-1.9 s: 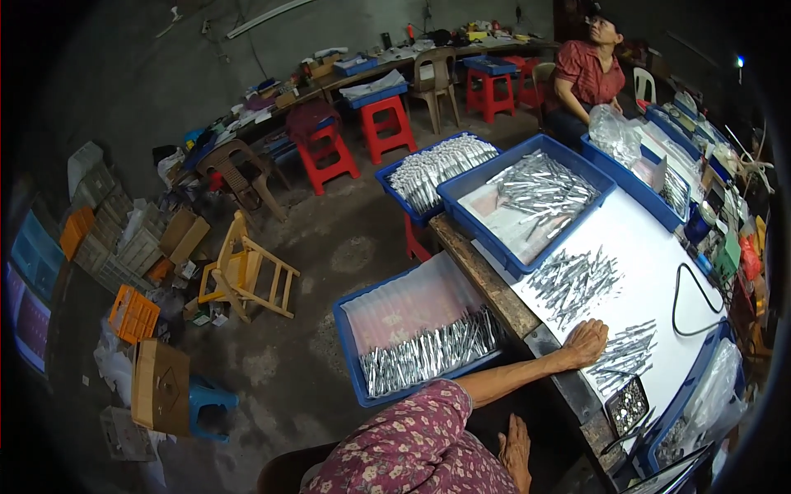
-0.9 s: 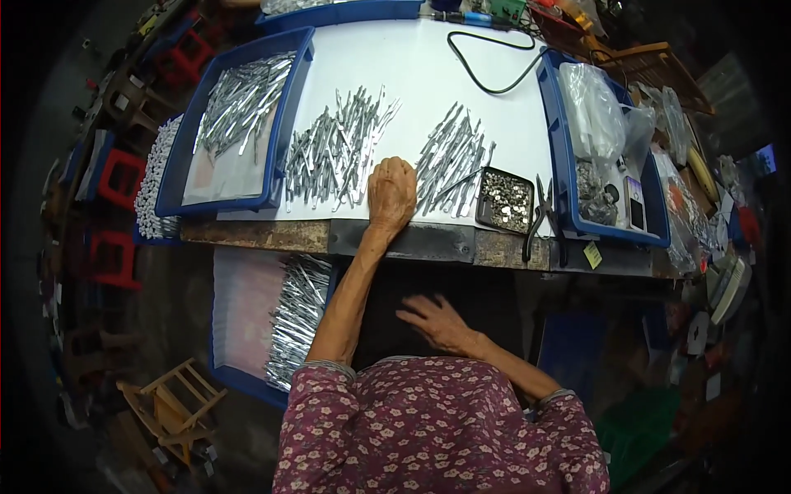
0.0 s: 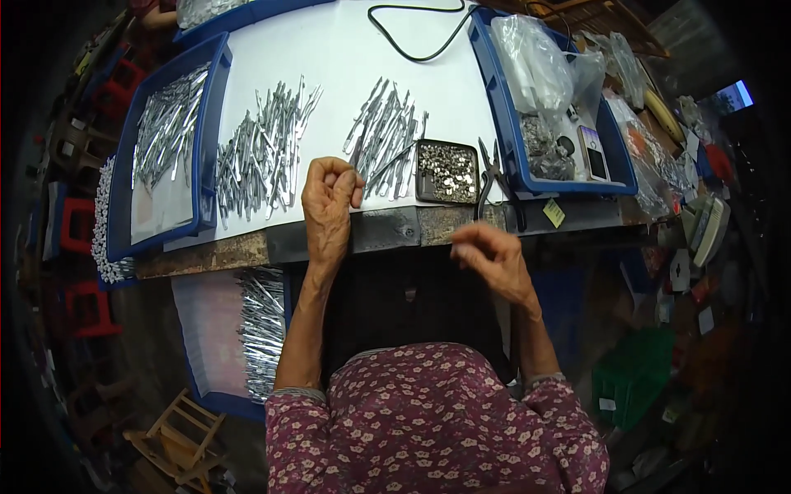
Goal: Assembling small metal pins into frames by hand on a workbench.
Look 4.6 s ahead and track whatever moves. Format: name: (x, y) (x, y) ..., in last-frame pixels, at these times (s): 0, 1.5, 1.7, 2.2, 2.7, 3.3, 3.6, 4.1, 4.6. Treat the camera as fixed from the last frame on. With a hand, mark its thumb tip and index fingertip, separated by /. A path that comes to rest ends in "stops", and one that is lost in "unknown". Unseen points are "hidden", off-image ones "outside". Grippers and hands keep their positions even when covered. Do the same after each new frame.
thin silver metal strip: hidden (403, 195) (404, 194) (413, 194) (419, 190) (426, 183) (427, 181) stops
left hand: (352, 169)/(352, 172) (397, 205)/(399, 192) (402, 202)/(403, 185) (413, 195)/(412, 179) (423, 186)/(421, 174) (424, 188)/(425, 176) (426, 191)/(427, 180) stops
right hand: (460, 250)/(453, 240) (434, 183)/(443, 175) (440, 176)/(448, 171) (450, 169)/(453, 170) (445, 172)/(448, 174) (442, 179)/(438, 173) (440, 177)/(440, 172) (442, 179)/(443, 176) (443, 182)/(447, 181)

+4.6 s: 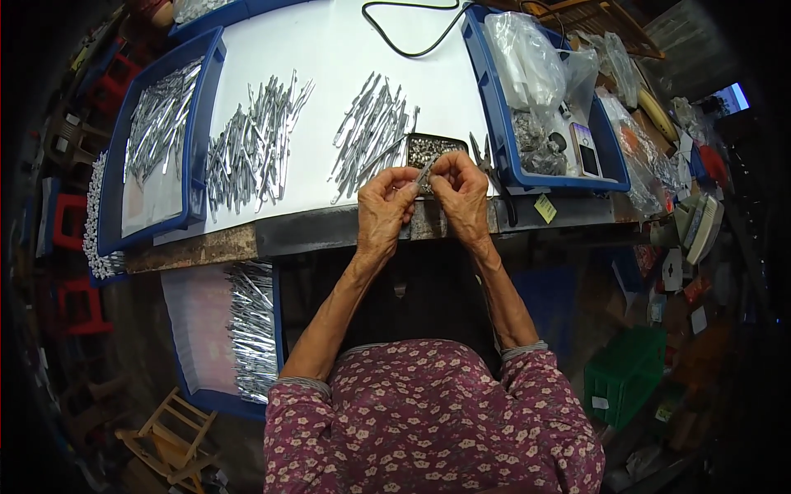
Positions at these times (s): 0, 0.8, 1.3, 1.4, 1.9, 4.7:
right hand: (432, 176)/(437, 174) (428, 177)/(435, 173) (444, 177)/(443, 159) (445, 174)/(443, 157) (432, 160)/(426, 164) unknown

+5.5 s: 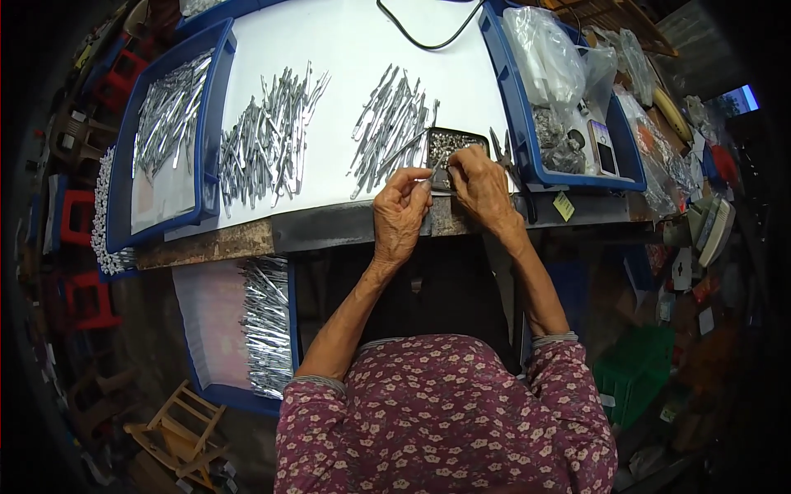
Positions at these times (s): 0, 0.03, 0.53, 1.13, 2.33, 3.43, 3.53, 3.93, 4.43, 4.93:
thin silver metal strip: (431, 178) (431, 178) (430, 178) (428, 167) (429, 165) (434, 155) stops
left hand: (428, 184)/(432, 176) (429, 184)/(432, 176) (428, 184)/(433, 178) (423, 175)/(428, 169) (425, 176)/(427, 171) (425, 164)/(431, 159) (426, 163)/(430, 159) (424, 165)/(429, 160) (420, 166)/(426, 161) (425, 171)/(429, 167)
right hand: (455, 168)/(457, 164) (454, 168)/(458, 164) (452, 165)/(458, 162) (438, 173)/(442, 161) (436, 173)/(443, 155) (442, 159)/(443, 148) (440, 159)/(443, 149) (444, 152)/(438, 146) (442, 152)/(436, 145) (434, 156)/(443, 138)

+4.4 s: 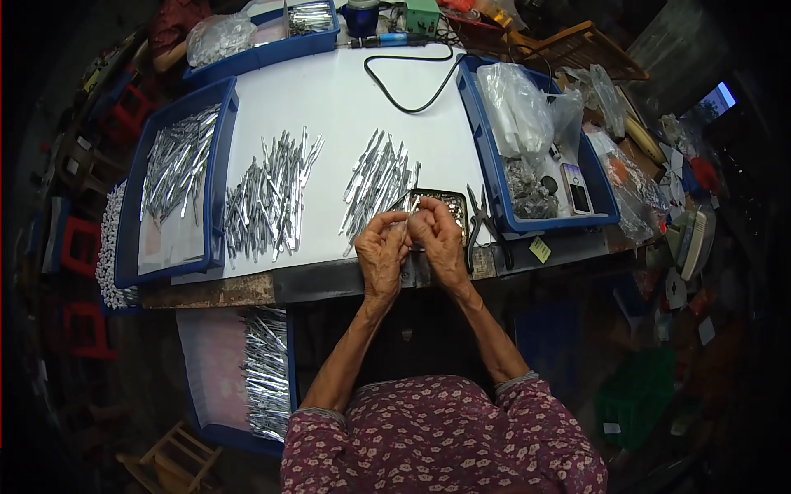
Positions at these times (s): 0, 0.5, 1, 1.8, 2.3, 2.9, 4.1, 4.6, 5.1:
left hand: (403, 225)/(408, 220) (408, 229)/(411, 226) (412, 228)/(413, 228) (266, 206)/(268, 192) (294, 196)/(290, 183) (289, 200)/(334, 173) (276, 222)/(342, 177) (279, 212)/(344, 177) (289, 205)/(344, 176)
right hand: (422, 212)/(418, 205) (415, 216)/(423, 198) (420, 211)/(423, 198) (418, 328)/(408, 314) (434, 373)/(431, 360) (433, 373)/(430, 361) (427, 362)/(427, 354) stops

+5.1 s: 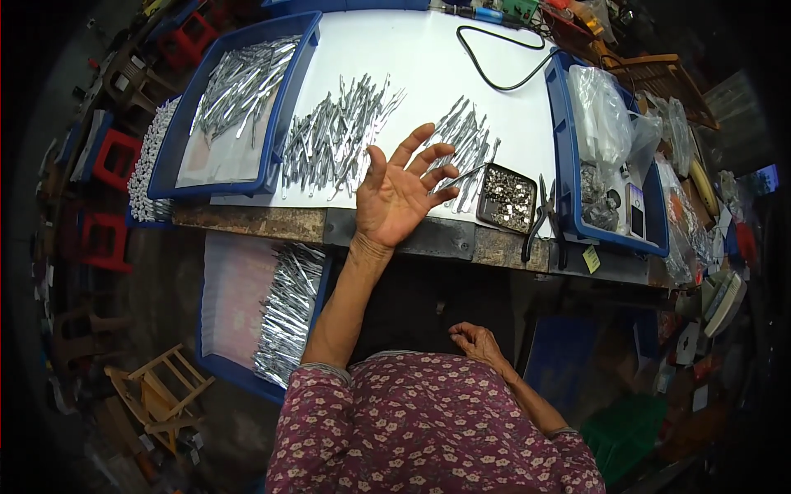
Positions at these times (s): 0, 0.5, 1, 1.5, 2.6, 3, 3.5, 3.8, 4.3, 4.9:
left hand: (369, 144)/(432, 130) (373, 149)/(423, 123) (381, 159)/(416, 122) (403, 186)/(407, 118) (398, 195)/(376, 196) (394, 180)/(374, 193) (396, 179)/(375, 194) (390, 178)/(370, 193) (384, 176)/(366, 194) (380, 177)/(362, 190)

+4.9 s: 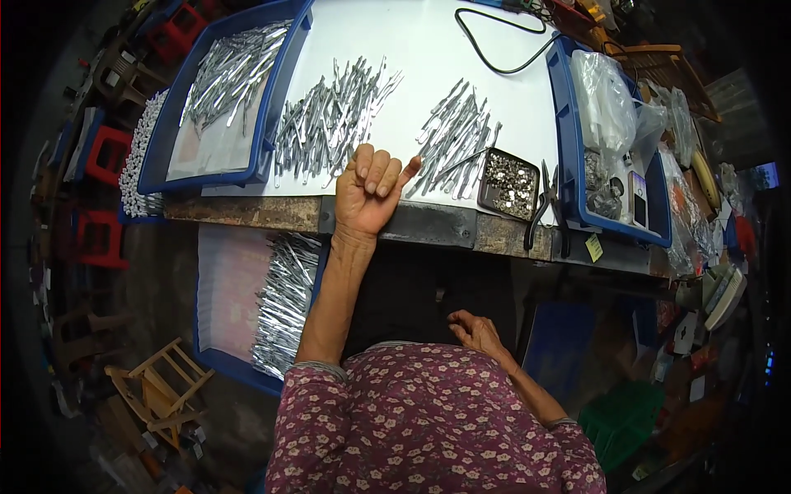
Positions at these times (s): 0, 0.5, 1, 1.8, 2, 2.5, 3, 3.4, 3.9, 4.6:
left hand: (378, 162)/(359, 176) (376, 160)/(358, 178) (371, 163)/(354, 177) (372, 179)/(359, 171) (376, 180)/(364, 166) (383, 185)/(375, 161) (382, 184)/(375, 156) (380, 173)/(382, 127) (401, 179)/(399, 130) (404, 183)/(413, 146)
right hand: (456, 325)/(453, 320) (451, 334)/(446, 323) (446, 345)/(446, 335) (448, 331)/(446, 328) (451, 326)/(449, 322) (467, 307)/(463, 298) (463, 307)/(456, 296) (493, 267)/(484, 252) (513, 211)/(512, 206) (495, 199)/(501, 197)

